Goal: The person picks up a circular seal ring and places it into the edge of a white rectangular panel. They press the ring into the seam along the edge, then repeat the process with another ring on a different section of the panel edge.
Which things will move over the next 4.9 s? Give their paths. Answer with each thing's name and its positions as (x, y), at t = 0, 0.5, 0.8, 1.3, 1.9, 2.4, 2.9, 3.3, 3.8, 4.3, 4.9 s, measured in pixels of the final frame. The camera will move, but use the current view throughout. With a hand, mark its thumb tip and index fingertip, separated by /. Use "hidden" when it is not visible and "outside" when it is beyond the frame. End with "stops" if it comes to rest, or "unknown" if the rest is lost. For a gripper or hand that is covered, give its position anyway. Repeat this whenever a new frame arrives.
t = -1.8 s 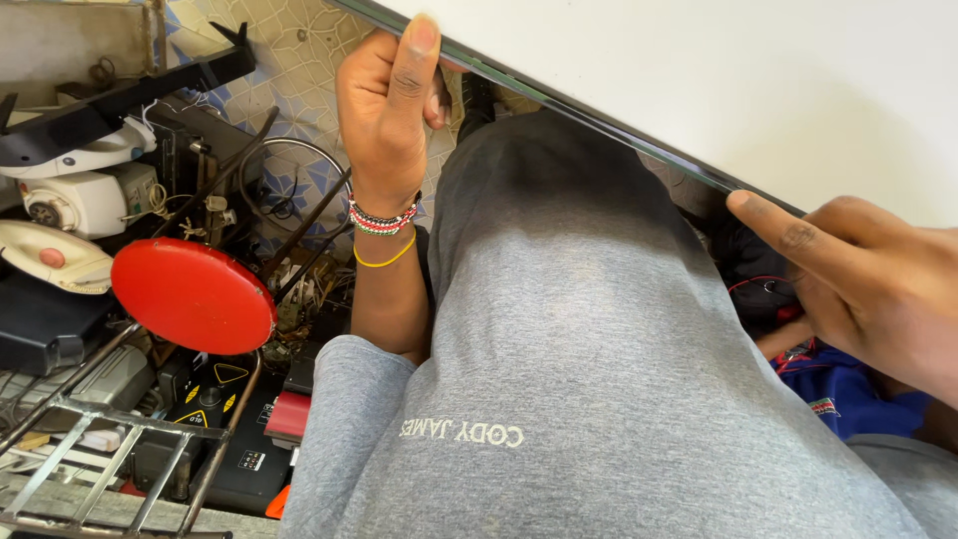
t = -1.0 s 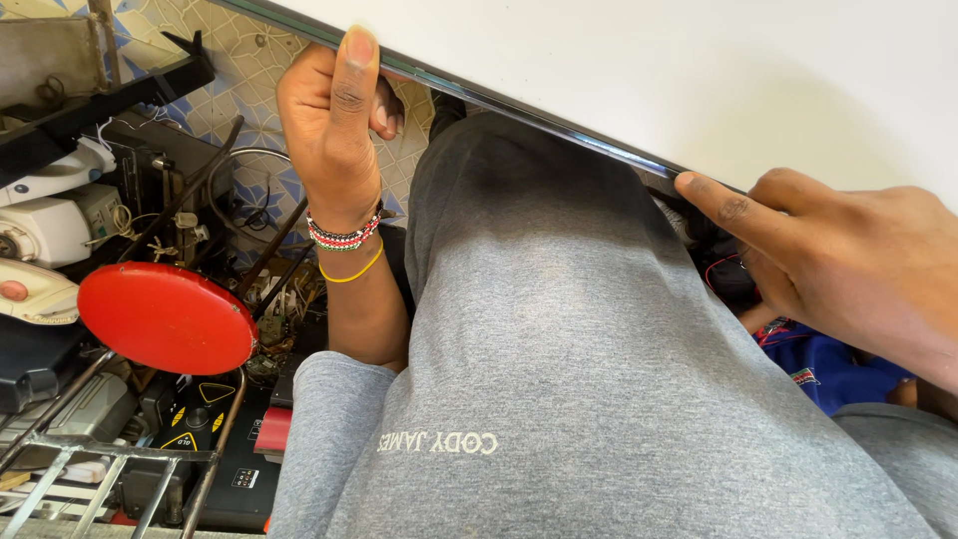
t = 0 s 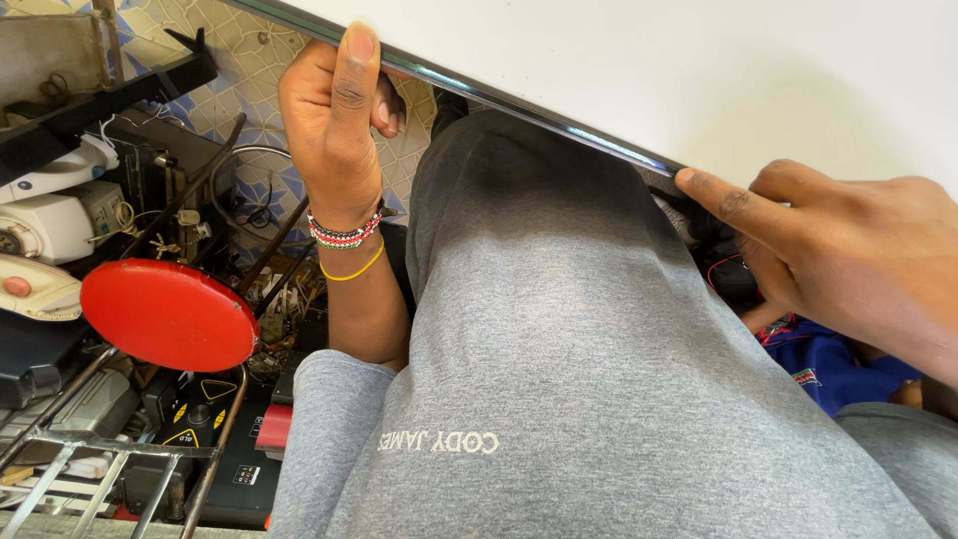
thin white ring: hidden hidden hidden hidden hidden (744, 210) (736, 216) (729, 221) (721, 227) (753, 239) (929, 116)
left hand: (361, 40)/(371, 113) (432, 87)/(411, 84) (424, 68)/(419, 65) (486, 104)/(516, 101) (614, 179)/(641, 151) (640, 157)/(679, 165) (631, 160)/(678, 173) (632, 157)/(666, 171) (641, 161)/(651, 171) (651, 168)/(642, 173) (648, 167)/(639, 172)
right hand: (763, 214)/(696, 171) (764, 210)/(693, 171) (768, 210)/(692, 169) (768, 209)/(690, 172) (735, 290)/(697, 168) (752, 219)/(737, 156) (745, 221)/(732, 201) (749, 229)/(727, 209) (744, 247)/(736, 209) (746, 223)/(736, 208) (845, 145)/(844, 135)

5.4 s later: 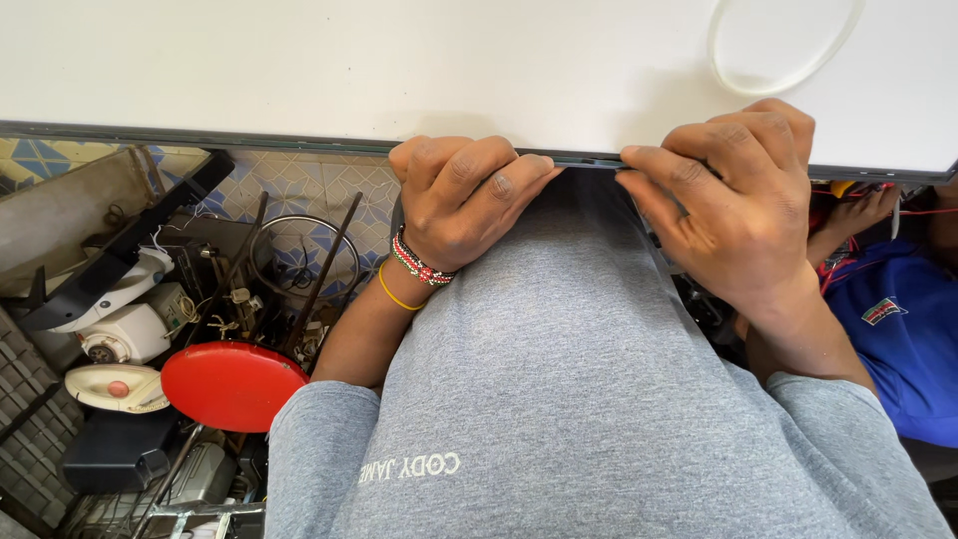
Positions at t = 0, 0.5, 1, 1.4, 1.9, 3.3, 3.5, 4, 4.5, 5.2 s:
left hand: (556, 159)/(542, 162) (554, 161)/(541, 167) (526, 170)/(544, 164) (556, 163)/(525, 173) (558, 163)/(529, 171) (562, 160)/(533, 169) (558, 164)/(541, 163) (558, 168)/(542, 165) (528, 156)/(548, 167) (489, 160)/(556, 169)
right hand: (616, 164)/(632, 152) (626, 160)/(640, 166) (632, 180)/(641, 183) (642, 173)/(649, 173) (634, 165)/(647, 169) (638, 161)/(662, 163) (649, 161)/(673, 158) (636, 173)/(642, 151) (639, 169)/(633, 170) (609, 158)/(618, 163)

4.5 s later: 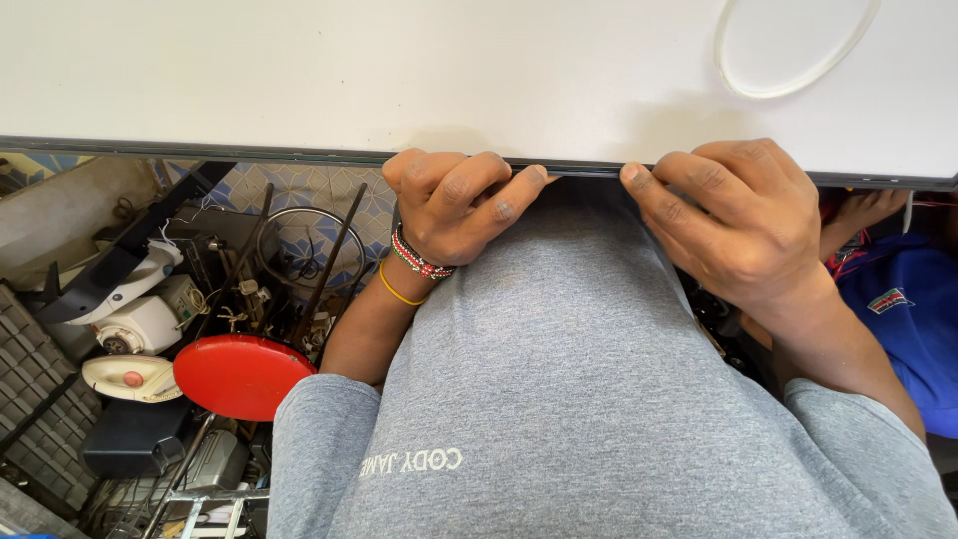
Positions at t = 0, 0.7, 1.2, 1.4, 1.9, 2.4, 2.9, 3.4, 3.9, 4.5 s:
left hand: (525, 161)/(546, 172) (486, 165)/(554, 173) (540, 168)/(566, 171) (532, 173)/(567, 174) (519, 169)/(539, 169) (466, 159)/(429, 153) (113, 258)/(170, 204) (323, 194)/(347, 189) (353, 164)/(393, 168) (33, 189)/(151, 178)
right hand: (638, 173)/(631, 175) (607, 162)/(616, 167) (612, 156)/(597, 165) (601, 161)/(600, 168) (580, 176)/(554, 169) (579, 175)/(583, 165) (333, 245)/(301, 200) (470, 153)/(479, 149) (411, 162)/(420, 158) (858, 74)/(880, 42)

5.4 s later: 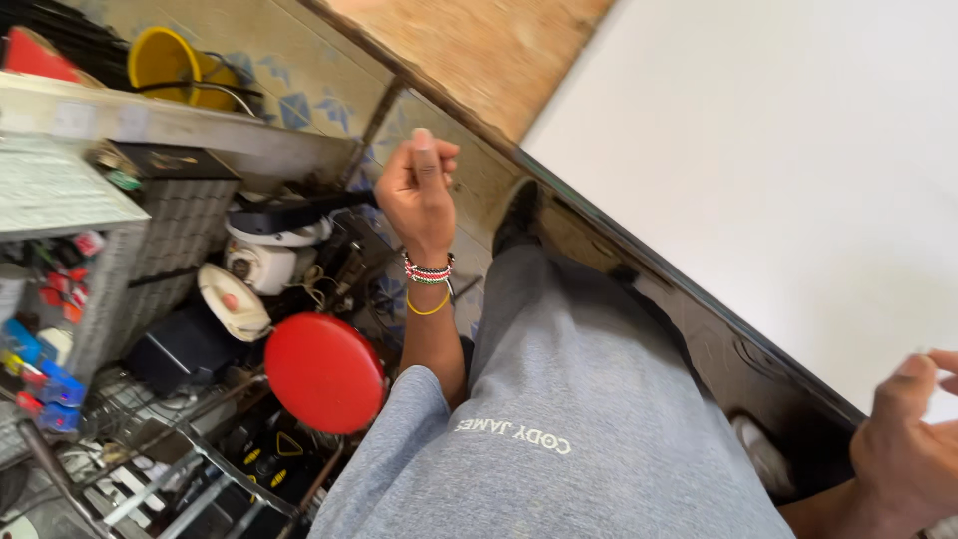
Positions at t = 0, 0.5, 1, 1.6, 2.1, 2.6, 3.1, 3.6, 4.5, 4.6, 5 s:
thin white ring: (716, 172) (522, 17) (516, 24) stops
thicker white ring with dark rim: hidden outside outside (796, 456) (882, 500) (865, 465) (884, 473) (877, 466) (888, 466) stops
left hand: (418, 138)/(454, 158) outside outside (755, 442)/(771, 425) (858, 474)/(870, 467) (843, 448)/(847, 445) (853, 461)/(850, 444) (854, 442)/(856, 432) (860, 453)/(853, 444) stops
right hand: (887, 347)/(884, 350) (490, 69)/(506, 62) (545, 176)/(555, 169) (827, 468)/(812, 444) (909, 525)/(890, 503) (880, 488)/(897, 481) (900, 498)/(907, 495) (876, 486)/(882, 483) (922, 512)/(910, 494) (927, 515)/(914, 496) (935, 518)/(915, 500)

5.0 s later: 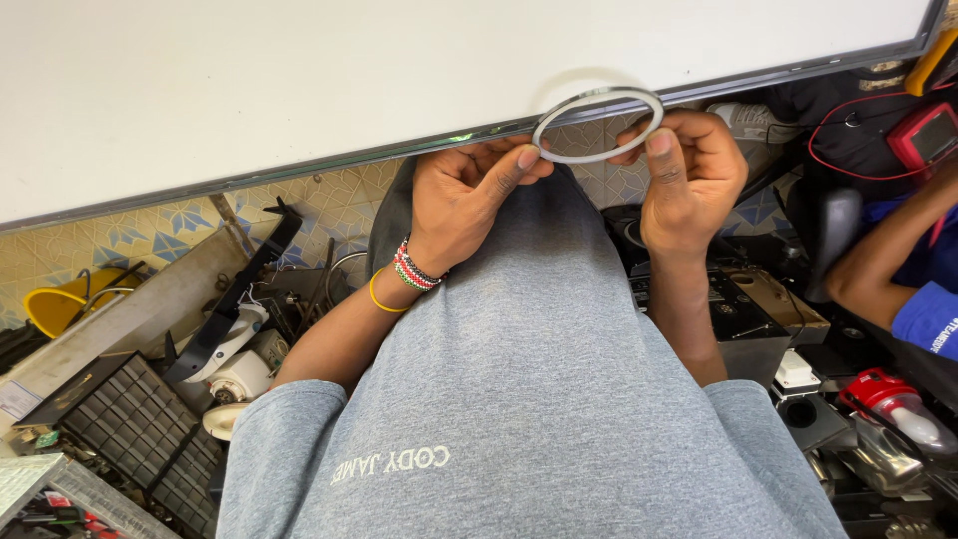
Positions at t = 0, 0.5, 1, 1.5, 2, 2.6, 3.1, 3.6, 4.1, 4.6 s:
thicker white ring with dark rim: (597, 124) (514, 162) (229, 256) outside outside stops
left hand: (533, 155)/(537, 141) (415, 185)/(471, 191) (94, 316)/(118, 299) outside outside outside outside outside outside outside
right hand: (661, 133)/(653, 126) (568, 155)/(578, 144) (259, 243)/(278, 212) (69, 300)/(98, 288) (49, 294)/(82, 285) (58, 293)/(85, 285) (66, 292)/(92, 285) stops

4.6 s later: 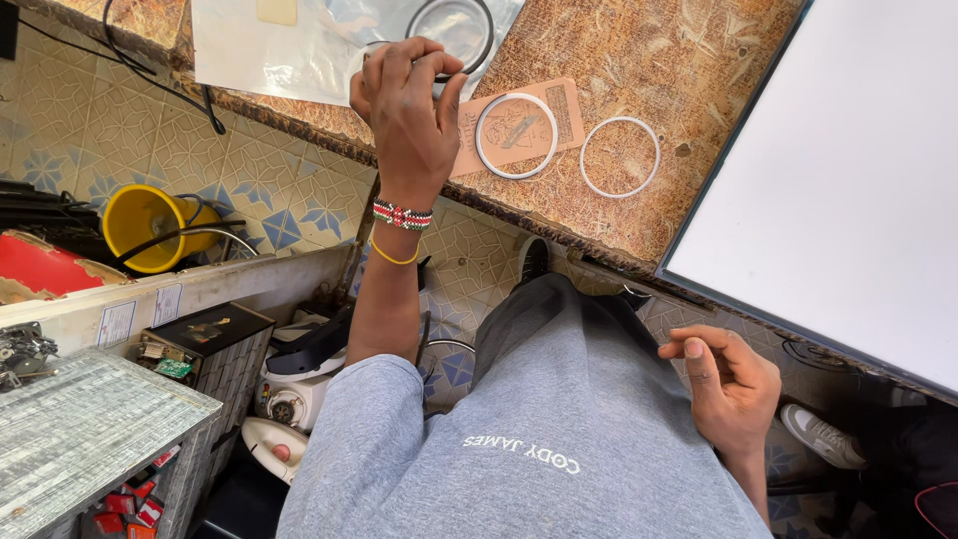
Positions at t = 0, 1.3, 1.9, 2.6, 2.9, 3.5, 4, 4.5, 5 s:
black and green ring: (449, 37) (886, 437) outside outside outside outside stops
left hand: (460, 72)/(455, 71) (847, 419)/(857, 394) outside outside outside outside outside outside outside
right hand: (693, 339)/(676, 336) (888, 429)/(833, 418) outside outside outside outside outside outside outside

